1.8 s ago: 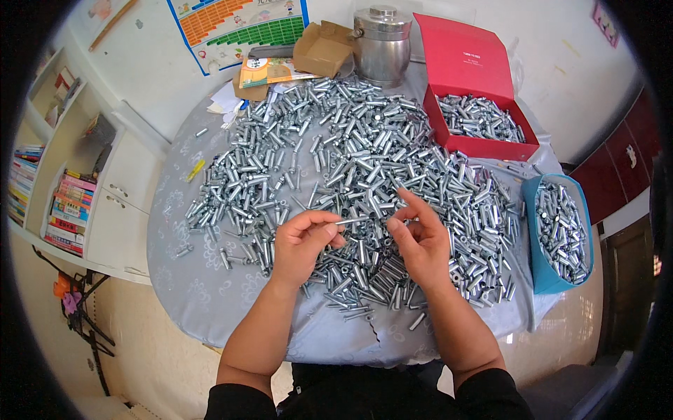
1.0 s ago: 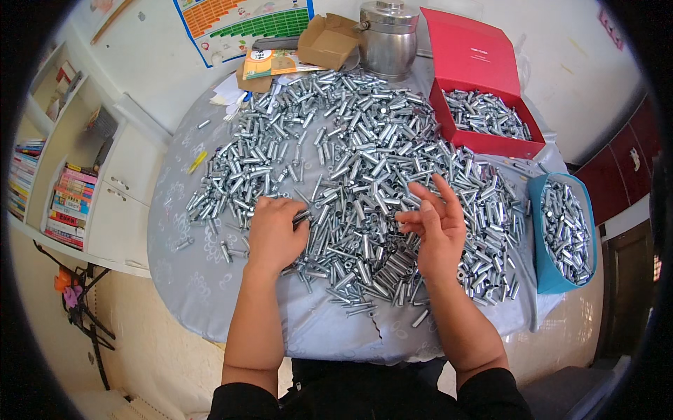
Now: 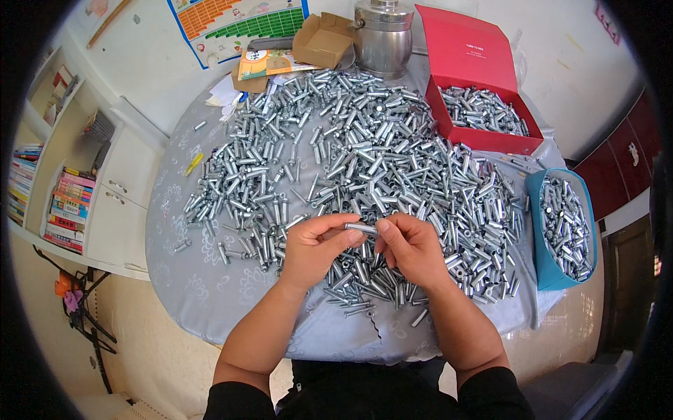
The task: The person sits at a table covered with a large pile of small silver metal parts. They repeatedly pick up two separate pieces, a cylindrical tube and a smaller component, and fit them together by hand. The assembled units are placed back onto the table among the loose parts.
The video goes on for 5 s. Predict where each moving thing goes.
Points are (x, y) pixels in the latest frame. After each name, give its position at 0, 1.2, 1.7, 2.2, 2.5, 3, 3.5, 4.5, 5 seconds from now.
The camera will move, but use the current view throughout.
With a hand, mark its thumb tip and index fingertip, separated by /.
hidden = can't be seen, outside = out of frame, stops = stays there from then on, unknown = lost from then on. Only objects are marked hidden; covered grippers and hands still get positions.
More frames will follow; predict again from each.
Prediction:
silver metal tube: (362, 228) (359, 224) (358, 221) (357, 223) (358, 222) (359, 223) (355, 220) (386, 211) (372, 217)
right hand: (381, 223)/(379, 241) (379, 227)/(375, 216) (377, 228)/(375, 215) (376, 228)/(373, 217) (377, 227)/(374, 216) (375, 232)/(377, 212) (379, 230)/(379, 218) (398, 212)/(398, 205) (391, 218)/(388, 214)

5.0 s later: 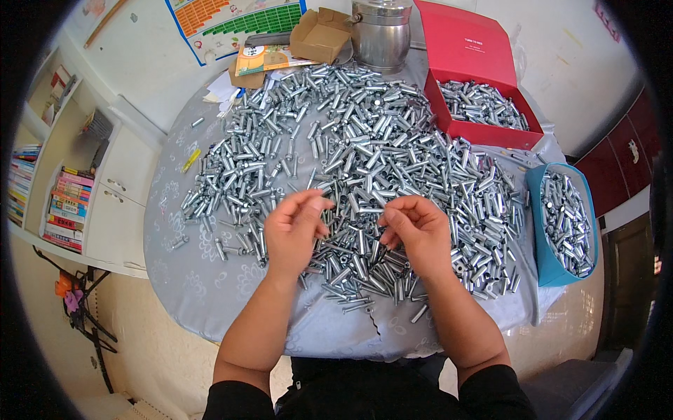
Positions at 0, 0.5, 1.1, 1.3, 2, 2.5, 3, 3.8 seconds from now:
silver metal tube: hidden hidden (315, 201) (335, 214) (358, 220) stops
left hand: (318, 202)/(322, 195) (281, 207)/(272, 195) (319, 209)/(314, 200) (338, 222)/(340, 209) (348, 227)/(352, 218) (347, 224)/(352, 216) stops
right hand: (389, 212)/(386, 208) (420, 197)/(422, 176) (400, 207)/(394, 198) (380, 219)/(376, 216) (378, 219)/(373, 222) (378, 219)/(373, 211) (377, 222)/(373, 210) (374, 224)/(371, 213)

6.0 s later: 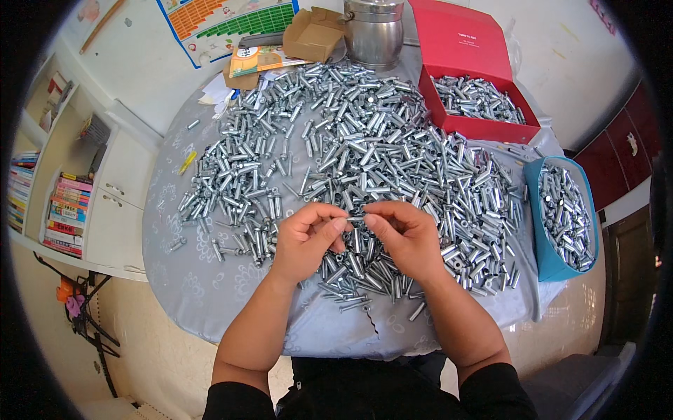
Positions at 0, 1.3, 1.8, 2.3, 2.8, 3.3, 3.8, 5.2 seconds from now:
silver metal tube: hidden (292, 209) (318, 218) (351, 228) (353, 220) (353, 217) (353, 216) (343, 217)
left hand: (338, 221)/(343, 215) (293, 216)/(291, 202) (328, 221)/(327, 197) (353, 235)/(353, 222) (345, 228)/(349, 218) (342, 223)/(347, 215) (341, 224)/(346, 217) (326, 210)/(336, 228)
right hand: (370, 220)/(370, 212) (410, 192)/(410, 176) (393, 202)/(387, 196) (366, 224)/(371, 225) (373, 215)/(370, 220) (372, 215)/(368, 212) (372, 219)/(368, 208) (370, 225)/(369, 209)

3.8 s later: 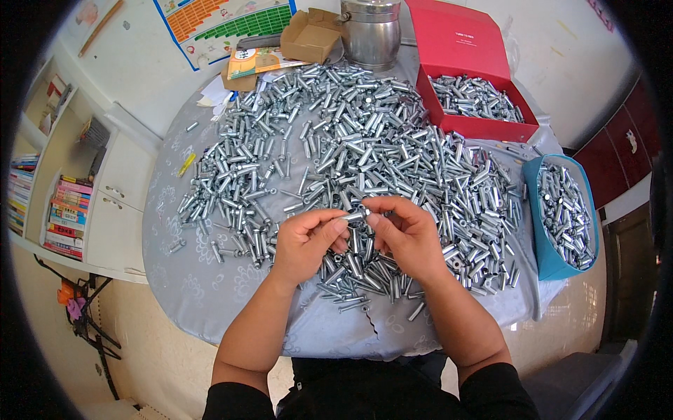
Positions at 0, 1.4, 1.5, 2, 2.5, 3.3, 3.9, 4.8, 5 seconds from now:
silver metal tube: hidden hidden hidden hidden hidden hidden (304, 220) (352, 219) (354, 218)
left hand: (340, 224)/(345, 217) (325, 210)/(335, 228) (324, 208)/(333, 228) (326, 210)/(333, 223) (340, 223)/(346, 210) (340, 224)/(344, 217) (308, 222)/(307, 213) (345, 228)/(345, 216) (342, 225)/(342, 214)
right hand: (371, 219)/(367, 208) (369, 225)/(367, 209) (372, 222)/(372, 205) (372, 222)/(372, 208) (366, 226)/(365, 211) (366, 223)/(366, 221) (409, 193)/(408, 177) (372, 215)/(369, 215) (369, 222)/(365, 215)

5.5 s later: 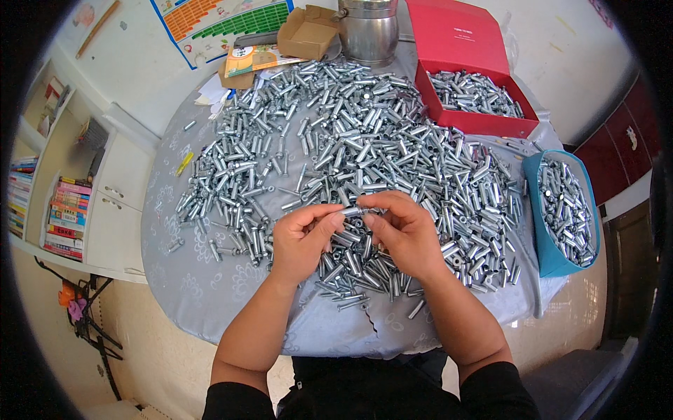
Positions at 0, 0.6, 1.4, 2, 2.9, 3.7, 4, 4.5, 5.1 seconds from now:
silver metal tube: (350, 211) (351, 213) (351, 214) (346, 216) (360, 205) (375, 187) hidden hidden hidden
thin silver bolt: hidden hidden hidden hidden (335, 205) (309, 201) hidden hidden hidden
silver metal tube: hidden hidden hidden hidden hidden hidden hidden (273, 236) (332, 214)
left hand: (337, 218)/(340, 209) (337, 219)/(341, 209) (334, 215)/(339, 212) (329, 209)/(334, 219) (317, 204)/(319, 204) (292, 193)/(296, 192) (272, 200)/(273, 195) (274, 244)/(279, 237) (326, 221)/(326, 202)
right hand: (369, 212)/(365, 204) (368, 213)/(365, 204) (367, 220)/(363, 213) (366, 228)/(365, 210) (373, 210)/(375, 203) (388, 198)/(385, 199) (434, 179)/(432, 169) (427, 182)/(422, 173) (380, 204)/(372, 210)

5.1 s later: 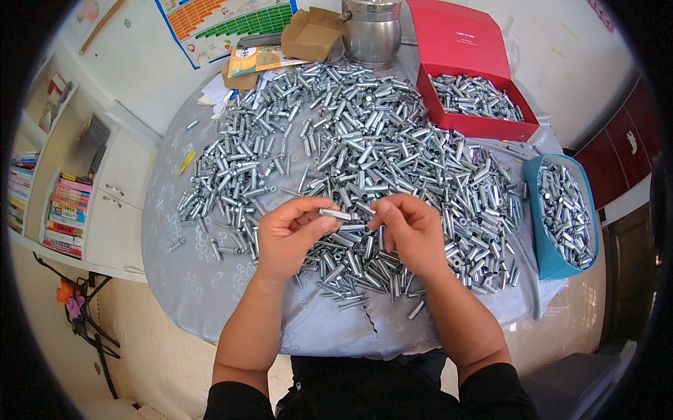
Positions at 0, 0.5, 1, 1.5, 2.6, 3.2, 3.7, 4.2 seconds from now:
silver metal tube: (334, 214) (355, 223) (346, 216) (348, 217) (348, 216) (349, 215) (352, 217) (342, 213)
left hand: (328, 222)/(329, 203) (345, 235)/(346, 222) (335, 221)/(338, 214) (338, 223)/(341, 216) (337, 222)/(340, 212) (337, 219)/(340, 212) (335, 217)/(339, 214) (335, 218)/(336, 208)
right hand: (382, 205)/(374, 211) (372, 212)/(376, 232) (367, 231)/(361, 214) (370, 214)/(366, 204) (368, 221)/(364, 210) (370, 221)/(365, 210) (368, 231)/(365, 211) (373, 220)/(372, 212)

